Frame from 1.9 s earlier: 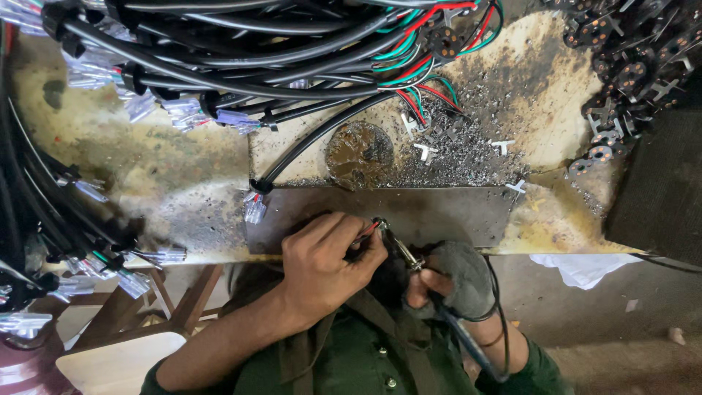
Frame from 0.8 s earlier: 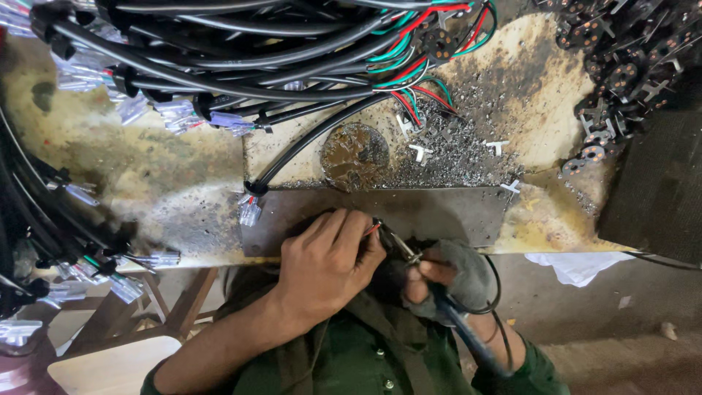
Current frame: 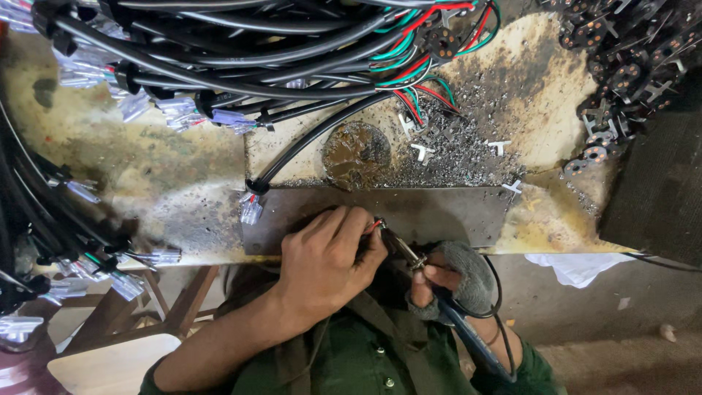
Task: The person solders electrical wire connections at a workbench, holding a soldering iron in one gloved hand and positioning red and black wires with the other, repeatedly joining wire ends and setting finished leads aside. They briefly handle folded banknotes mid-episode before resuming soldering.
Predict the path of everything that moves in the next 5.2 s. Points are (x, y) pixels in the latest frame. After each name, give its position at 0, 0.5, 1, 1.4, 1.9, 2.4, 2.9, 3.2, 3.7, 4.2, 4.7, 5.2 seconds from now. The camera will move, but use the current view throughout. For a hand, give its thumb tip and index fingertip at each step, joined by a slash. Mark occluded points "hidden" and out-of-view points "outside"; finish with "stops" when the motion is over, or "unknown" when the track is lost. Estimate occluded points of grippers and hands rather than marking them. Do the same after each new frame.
blue-handled soldering iron: (445, 304) (446, 307) (438, 298) (420, 283) (419, 283) (421, 282) (418, 284) (449, 294) (429, 275) (432, 281) (454, 264) (445, 265)
black cable lead with red and green wires: (370, 229) (370, 230) (371, 228) (372, 228) (371, 227) (371, 227) (371, 227) (371, 227) (364, 231) (376, 229) (359, 243) (364, 201)
left hand: (378, 232)/(364, 231) (378, 230)/(365, 231) (377, 230)/(364, 229) (376, 230)/(363, 231) (375, 229)/(362, 231) (376, 228)/(364, 229) (376, 229)/(363, 231) (375, 229)/(362, 229) (366, 254)/(361, 218) (370, 241)/(366, 230) (375, 244)/(370, 234) (352, 200)/(346, 204)
right hand: (423, 269)/(425, 273) (427, 271)/(426, 279) (424, 265)/(430, 257) (396, 273)/(394, 262) (397, 273)/(390, 262) (397, 274)/(403, 260) (410, 280)/(398, 266) (424, 263)/(432, 249) (406, 249)/(359, 223) (407, 244)/(398, 230) (387, 238)/(417, 231) (389, 228)/(402, 233)

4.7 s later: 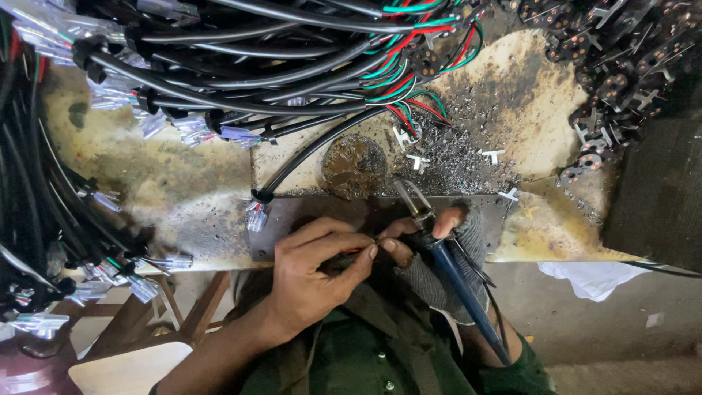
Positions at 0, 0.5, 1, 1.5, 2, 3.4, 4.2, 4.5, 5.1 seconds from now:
blue-handled soldering iron: (450, 269) (442, 271) (443, 271) (439, 269) (410, 274) (423, 312) (440, 313) (430, 316) (438, 312)
black cable lead with red and green wires: (356, 249) (360, 209) (361, 205) (359, 204) (371, 235) (355, 240) (355, 241) (354, 247) (354, 247)
left hand: (370, 249)/(365, 239) (349, 207)/(343, 211) (351, 195)/(342, 206) (360, 188)/(346, 199) (368, 245)/(368, 243) (361, 243)/(353, 242) (360, 242)/(350, 244) stops
right hand: (385, 245)/(413, 237) (388, 236)/(400, 240) (390, 237)/(418, 235) (389, 240)/(410, 237) (414, 237)/(394, 244) (407, 277)/(415, 274) (403, 277)/(418, 273) (401, 276)/(409, 266) (412, 273)/(424, 264)

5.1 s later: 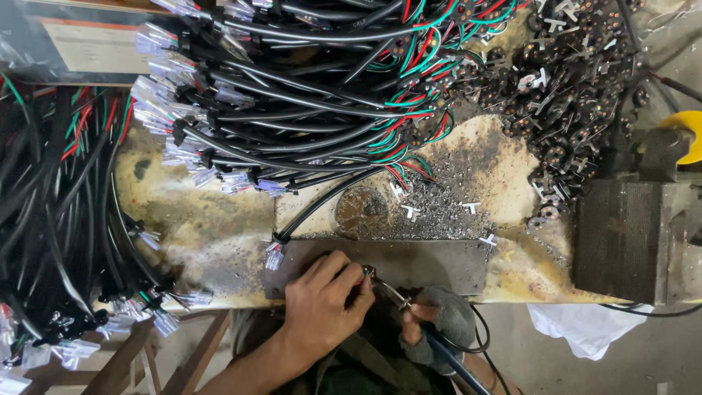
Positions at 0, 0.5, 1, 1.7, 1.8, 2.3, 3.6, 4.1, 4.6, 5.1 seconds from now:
blue-handled soldering iron: (434, 341) (436, 348) (433, 342) (440, 340) (435, 342) (434, 342) (478, 305) (515, 150) (462, 313) (434, 307)
right hand: (410, 306)/(420, 297) (408, 313)/(417, 308) (412, 305)/(411, 312) (416, 300)/(420, 296) (414, 298)/(415, 294) (410, 302)/(419, 297) (431, 283)/(438, 267) (528, 99)/(523, 107) (439, 268)/(457, 264) (433, 288)/(437, 273)

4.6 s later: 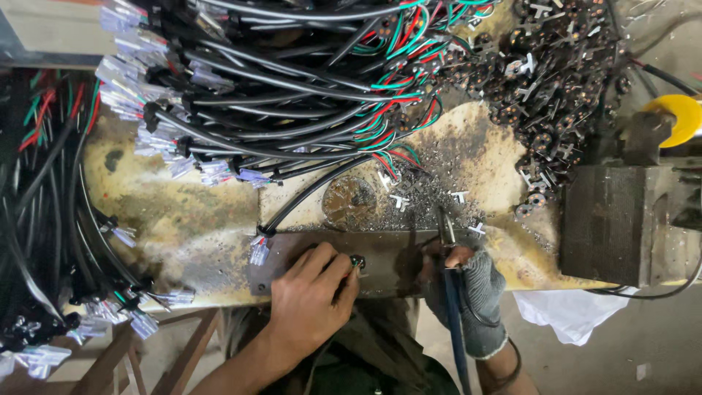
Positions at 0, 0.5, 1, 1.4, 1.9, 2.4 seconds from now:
blue-handled soldering iron: (454, 302) (426, 297) (460, 271) (478, 283) (430, 288) (423, 291)
black cable lead with red and green wires: (352, 268) (353, 263) (363, 261) (366, 261) (371, 263) (355, 273)
left hand: (355, 270)/(345, 273) (355, 269)/(347, 267) (364, 268)/(356, 271) (366, 269)/(358, 270) (374, 267)/(366, 268) (361, 281)/(337, 245)
right hand: (430, 258)/(448, 253) (425, 277)/(428, 262) (450, 247)/(452, 230) (439, 261)/(477, 237) (388, 263)/(417, 257) (387, 262)/(407, 262)

